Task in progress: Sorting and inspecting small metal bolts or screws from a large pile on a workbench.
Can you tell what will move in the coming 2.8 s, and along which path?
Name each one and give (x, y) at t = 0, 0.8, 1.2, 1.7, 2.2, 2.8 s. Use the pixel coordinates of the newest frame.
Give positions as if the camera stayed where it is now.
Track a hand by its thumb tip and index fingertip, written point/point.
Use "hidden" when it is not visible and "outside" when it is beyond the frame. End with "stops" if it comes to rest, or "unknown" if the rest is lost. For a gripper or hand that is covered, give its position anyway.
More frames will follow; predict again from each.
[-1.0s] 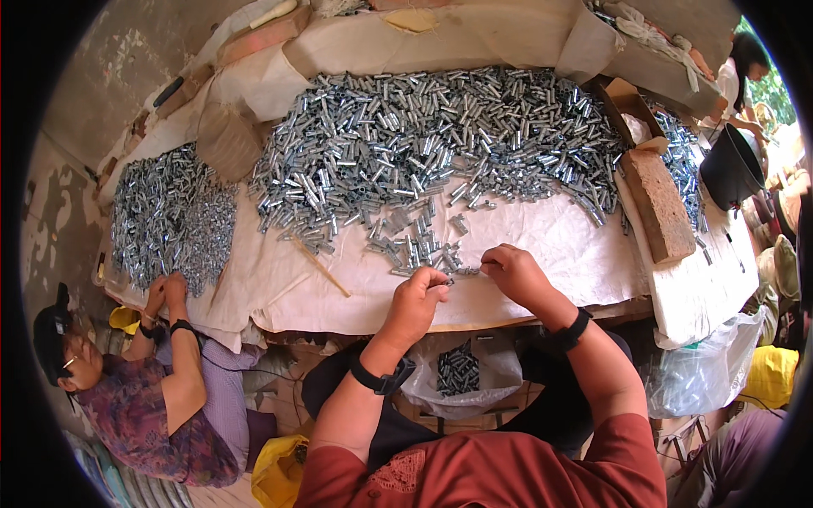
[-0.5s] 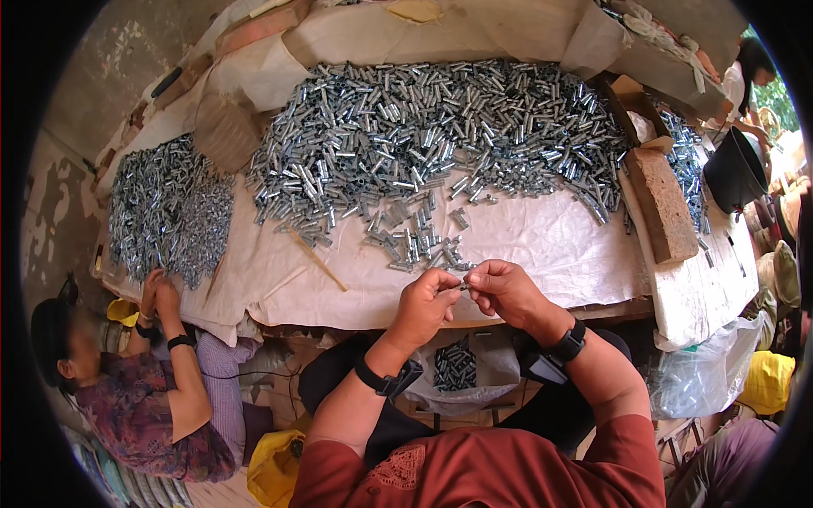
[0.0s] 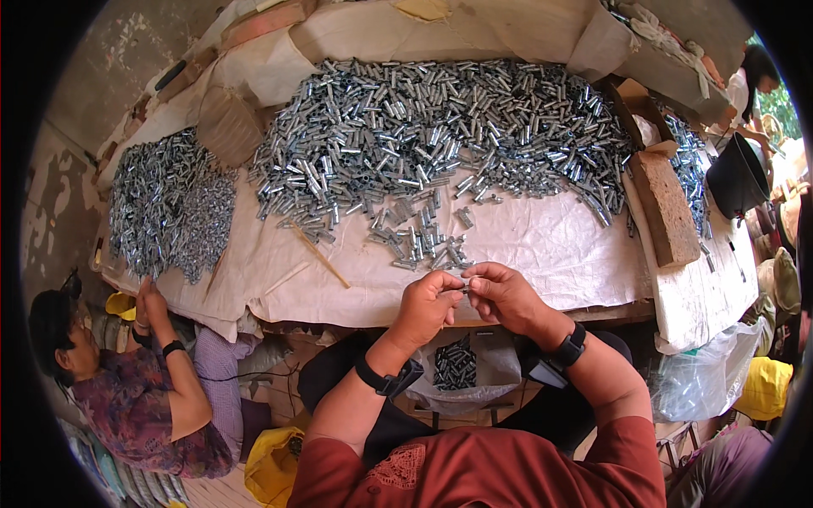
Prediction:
small silver metal sleeve: (404, 264) (423, 272) (433, 276) (459, 288) (460, 297) hidden
small metal plug: hidden hidden (494, 264) (470, 285) (466, 293) hidden
left hand: (461, 292)/(462, 288) (404, 268)/(406, 269) (434, 282)/(431, 272) (461, 294)/(458, 287) (458, 299)/(458, 296) (437, 263)/(436, 260)
right hand: (473, 280)/(469, 280) (487, 272)/(486, 267) (485, 268)/(484, 265) (478, 273)/(474, 277) (469, 290)/(461, 291) (479, 265)/(477, 258)

